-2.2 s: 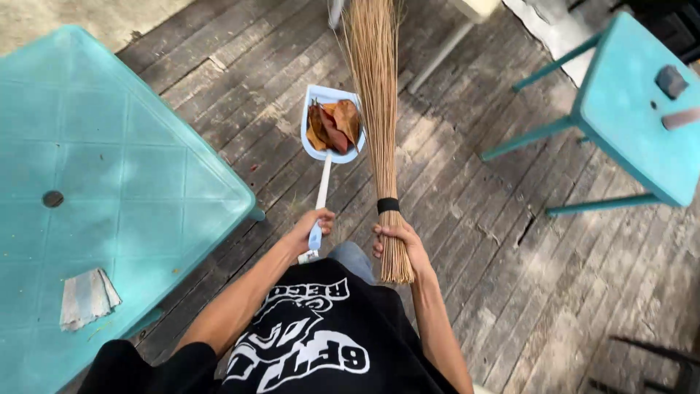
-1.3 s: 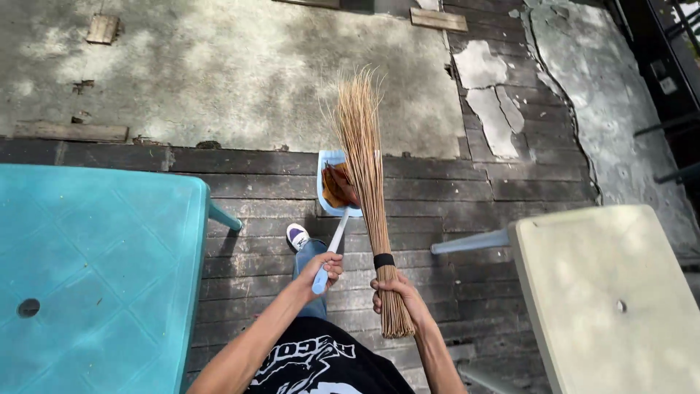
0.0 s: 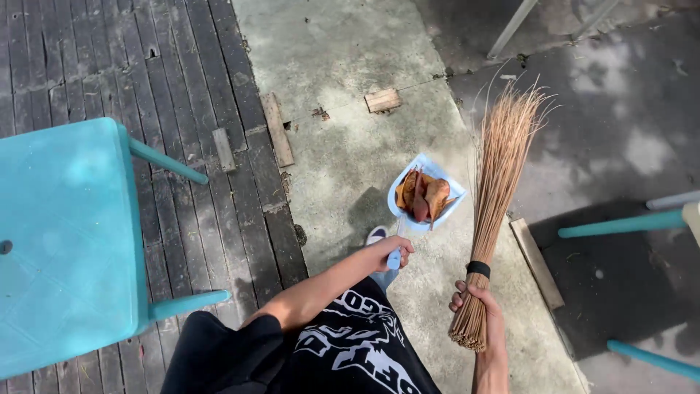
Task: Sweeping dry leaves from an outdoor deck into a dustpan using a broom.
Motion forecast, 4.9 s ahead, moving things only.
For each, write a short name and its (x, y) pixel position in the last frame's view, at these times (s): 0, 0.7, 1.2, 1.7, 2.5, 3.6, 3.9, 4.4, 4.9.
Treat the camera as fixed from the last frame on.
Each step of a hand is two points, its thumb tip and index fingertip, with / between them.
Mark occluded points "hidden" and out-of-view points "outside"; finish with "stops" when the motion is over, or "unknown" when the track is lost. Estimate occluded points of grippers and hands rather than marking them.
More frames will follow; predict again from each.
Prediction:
light blue dustpan: (421, 202) (601, 85) outside outside outside outside outside outside outside
straw stick broom: (492, 213) (653, 88) outside outside outside outside outside outside outside
bunch of dry brown leaves: (422, 197) (607, 76) outside outside outside hidden hidden hidden hidden
left hand: (413, 249)/(403, 248) (579, 124)/(572, 121) outside outside outside outside outside outside outside
right hand: (471, 287)/(467, 277) (642, 130)/(629, 133) outside outside outside outside outside outside outside

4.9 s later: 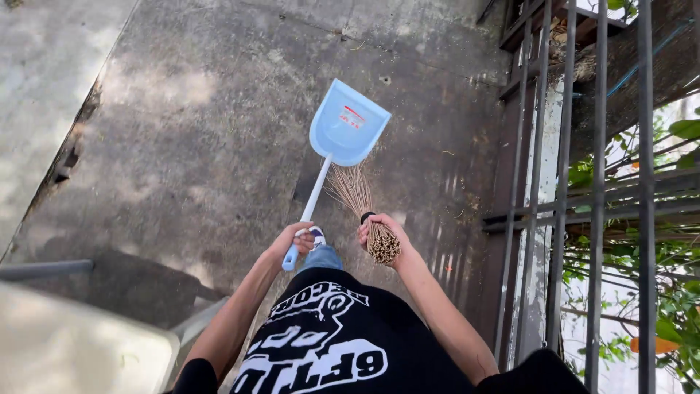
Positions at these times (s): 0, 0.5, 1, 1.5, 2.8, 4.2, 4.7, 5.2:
light blue dustpan: (346, 134) outside outside outside outside outside outside outside
straw stick broom: (363, 208) (405, 44) outside outside outside outside outside outside
left hand: (311, 222)/(304, 231) (325, 53)/(321, 63) outside outside outside outside outside outside
right hand: (372, 217)/(368, 225) (410, 55)/(404, 64) outside outside outside outside outside outside

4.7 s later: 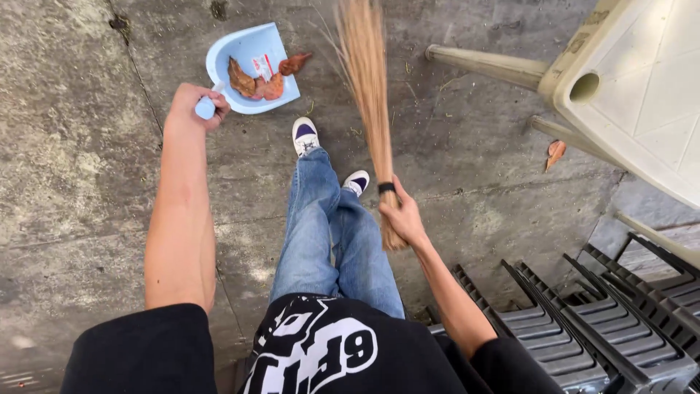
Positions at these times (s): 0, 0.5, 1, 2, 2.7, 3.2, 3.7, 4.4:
light blue dustpan: (249, 72) (269, 94) (309, 117) (226, 123) (192, 151) (182, 175) (182, 193) (154, 117)
straw stick broom: (376, 123) (418, 209) (418, 194) (294, 231) (306, 233) (276, 272) (246, 291) (264, 254)
curled brown leaf: (241, 80) (249, 91) (280, 99) (218, 99) (192, 123) (180, 142) (186, 164) (187, 89)
small orange leaf: (271, 88) (355, 157) (406, 214) (230, 239) (168, 301) (175, 340) (141, 348) (23, 285)
small dark brown leaf: (293, 63) (273, 87) (313, 110) (228, 116) (195, 142) (181, 169) (183, 189) (146, 112)
left hand: (212, 95)/(214, 94) (204, 140)/(213, 140) (245, 130)/(252, 132) (159, 118)/(163, 119) (111, 178)/(125, 176) (119, 200)/(131, 197) (125, 216)/(137, 213) (93, 156)/(97, 162)
right hand: (382, 207)/(394, 175) (437, 297)/(443, 261) (408, 258)/(421, 236) (272, 319)/(294, 290) (286, 297)/(306, 271) (274, 345)/(288, 312) (241, 370)/(257, 335) (244, 352)/(277, 315)

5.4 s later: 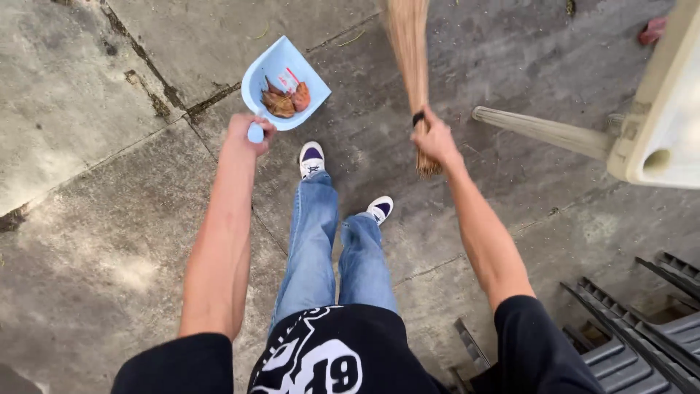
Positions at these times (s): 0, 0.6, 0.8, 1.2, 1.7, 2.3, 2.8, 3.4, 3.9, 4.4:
light blue dustpan: (282, 90) (268, 78) (248, 80) (214, 102) (208, 108) (257, 48) outside outside outside outside
straw stick broom: (415, 71) (351, 132) (346, 147) (317, 101) (326, 148) (454, 110) (475, 63) outside outside outside
curled brown leaf: (277, 104) (264, 94) (245, 95) (212, 117) (206, 122) (250, 63) outside outside outside outside
small orange leaf: (301, 97) (288, 87) (268, 86) (232, 103) (228, 112) (279, 60) outside outside outside outside
small dark red leaf: hidden (273, 58) (250, 59) (203, 84) (203, 86) (257, 23) outside outside outside outside
left hand: (258, 117)/(259, 116) (249, 100)/(248, 100) (234, 126)/(235, 126) (187, 144)/(193, 143) (190, 151)/(191, 152) (210, 94)/(208, 99) outside outside outside outside
right hand: (414, 136)/(424, 104) (376, 213)/(382, 169) (378, 248)/(383, 206) (366, 173)/(361, 132) (355, 228)/(361, 189) (458, 213)/(474, 174) (481, 147)/(484, 123) (590, 6)/outside outside outside

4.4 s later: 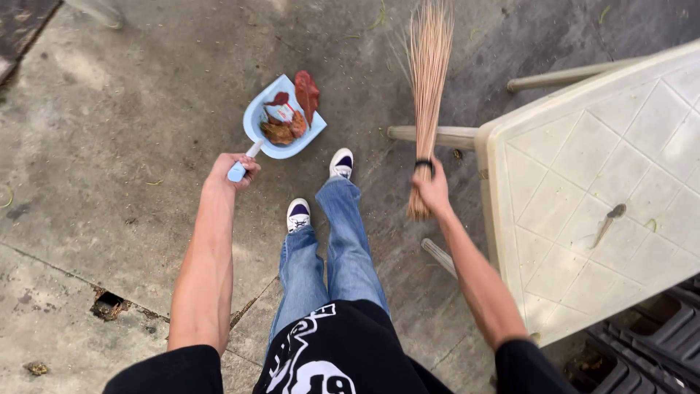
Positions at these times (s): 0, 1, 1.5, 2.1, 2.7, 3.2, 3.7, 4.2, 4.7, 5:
light blue dustpan: (281, 120) (297, 72) (283, 9) outside outside outside outside outside outside outside
straw stick broom: (427, 112) (396, 125) (409, 33) (331, 57) (472, 46) (439, 25) outside outside outside outside
curled brown leaf: (277, 132) (291, 81) (277, 20) outside outside hidden hidden hidden hidden hidden
small orange leaf: (297, 125) (314, 77) (300, 14) hidden hidden hidden hidden hidden hidden hidden
small dark red leaf: (280, 98) (300, 48) outside hidden hidden outside outside outside outside outside
large red-brown leaf: (307, 94) (324, 46) outside outside outside outside outside outside outside outside
left hand: (247, 157)/(252, 156) (266, 94)/(268, 94) (246, 39)/(251, 39) (264, 18)/(265, 17) outside outside outside outside outside outside
right hand: (415, 178)/(432, 154) (405, 186)/(415, 164) (393, 98)/(414, 76) (335, 147)/(351, 113) (437, 78)/(451, 79) (404, 80)/(425, 81) (486, 21)/(499, 22) outside outside outside

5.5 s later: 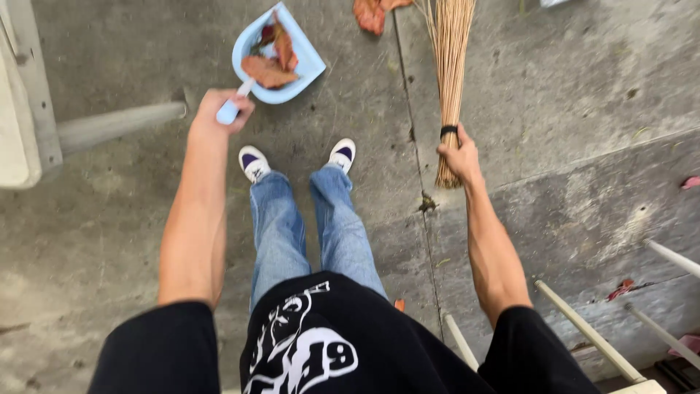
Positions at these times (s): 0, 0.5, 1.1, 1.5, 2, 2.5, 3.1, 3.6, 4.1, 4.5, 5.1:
light blue dustpan: (275, 60) (282, 58) (303, 66) (295, 89) (329, 98) (445, 164) (543, 246) (547, 212) (556, 213) (552, 239) (520, 262)
straw stick broom: (452, 88) (372, 137) (357, 179) (324, 205) (353, 219) (407, 278) (490, 338) (505, 284) (513, 272) (508, 304) (486, 310)
small dark red leaf: (267, 34) (284, 29) hidden hidden hidden hidden hidden hidden hidden hidden hidden
large red-brown leaf: (268, 72) (275, 69) (292, 69) (290, 87) (326, 94) (437, 164) (537, 244) (547, 207) (555, 209) (552, 234) (521, 258)
long pointed red-orange leaf: (283, 46) (266, 42) hidden hidden hidden hidden hidden hidden hidden hidden hidden
broad red-orange leaf: (369, 14) (294, 60) (316, 66) (323, 93) (341, 86) (420, 111) (490, 177) (480, 163) (478, 159) (478, 177) (459, 204)
torn orange-brown leaf: (396, 3) (304, 63) (309, 53) (306, 78) (334, 75) (412, 104) (491, 168) (485, 154) hidden hidden hidden
large pale orange leaf: (485, 232) (485, 232) (485, 232) (485, 232) (485, 232) (485, 232) (485, 232) (491, 227) (490, 199) (466, 195) (474, 257)
left hand: (236, 90)/(239, 90) (235, 90)/(232, 88) (278, 76)/(280, 75) (262, 88)/(263, 89) (277, 86)/(274, 90) (384, 147)/(381, 149) (531, 207)/(526, 211) (554, 194)/(551, 195) (558, 189)/(559, 192) (560, 208)/(559, 210) (535, 240)/(533, 242)
right hand: (441, 148)/(462, 121) (396, 236)/(404, 195) (351, 269)/(369, 237) (296, 261)/(320, 243) (304, 284)/(331, 267) (345, 329)/(371, 318) (444, 352)/(454, 353) (472, 294)/(477, 294) (493, 285)/(489, 285) (487, 326)/(479, 321) (468, 323)/(457, 318)

